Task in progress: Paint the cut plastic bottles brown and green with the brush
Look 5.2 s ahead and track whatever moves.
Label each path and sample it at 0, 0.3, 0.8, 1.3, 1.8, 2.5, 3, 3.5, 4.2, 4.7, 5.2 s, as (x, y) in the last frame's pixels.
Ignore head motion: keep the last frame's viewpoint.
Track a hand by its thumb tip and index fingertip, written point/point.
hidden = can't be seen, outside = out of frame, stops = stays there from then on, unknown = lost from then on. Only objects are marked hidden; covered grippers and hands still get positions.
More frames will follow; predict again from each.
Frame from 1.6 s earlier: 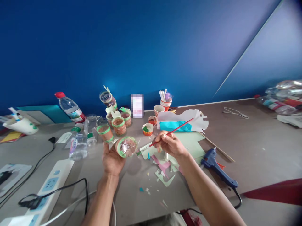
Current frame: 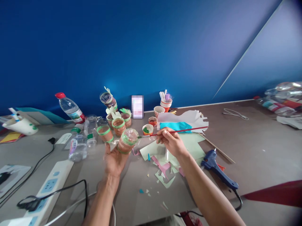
left hand: (108, 141)/(121, 134) (107, 142)/(119, 133) (105, 142)/(118, 133) (103, 143)/(117, 137) (102, 144)/(117, 137) (102, 143)/(117, 136) (102, 143)/(117, 136) (105, 144)/(118, 137) (109, 148)/(117, 141) (113, 149)/(118, 142) (118, 154)/(125, 141)

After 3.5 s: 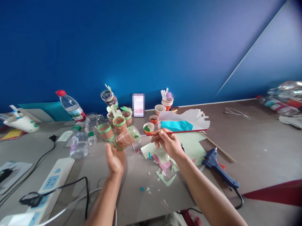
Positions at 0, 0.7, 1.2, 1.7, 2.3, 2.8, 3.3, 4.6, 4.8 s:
cut plastic bottle painted brown and green: (127, 137) (128, 138) (128, 138) (129, 139) (130, 140) (130, 140) (131, 141) (132, 145) (131, 144)
left hand: (105, 142)/(119, 135) (110, 145)/(118, 139) (114, 147)/(119, 140) (119, 151)/(126, 139) (120, 153)/(126, 142) (106, 145)/(122, 137) (106, 144)/(122, 139) stops
right hand: (161, 130)/(155, 134) (162, 127)/(157, 132) (164, 125)/(159, 131) (165, 124)/(160, 129) (167, 123)/(162, 129) (167, 126)/(161, 129) stops

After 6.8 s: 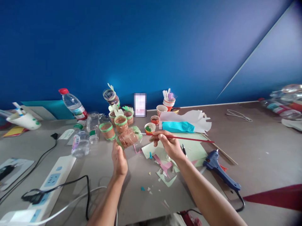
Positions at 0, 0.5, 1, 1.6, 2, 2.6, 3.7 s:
long red paintbrush: (176, 137) (176, 137) (175, 138) (173, 139) (172, 141) (172, 141) (185, 132)
left hand: (118, 145)/(125, 140) (115, 144)/(123, 142) (109, 142)/(119, 133) (108, 140)/(121, 132) (108, 141)/(123, 134) (109, 140)/(122, 133) (105, 140)/(117, 133)
right hand: (160, 135)/(154, 135) (162, 133)/(155, 133) (159, 135)/(154, 135) (157, 137)/(150, 138) (155, 139)/(148, 140) (155, 138)/(148, 139) (167, 125)/(165, 126)

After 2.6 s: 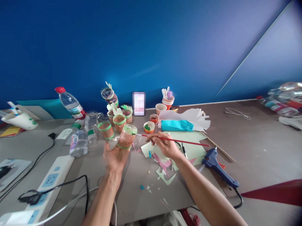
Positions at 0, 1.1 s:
long red paintbrush: (171, 139) (185, 131)
right hand: (154, 137)/(147, 138) (166, 124)/(164, 125)

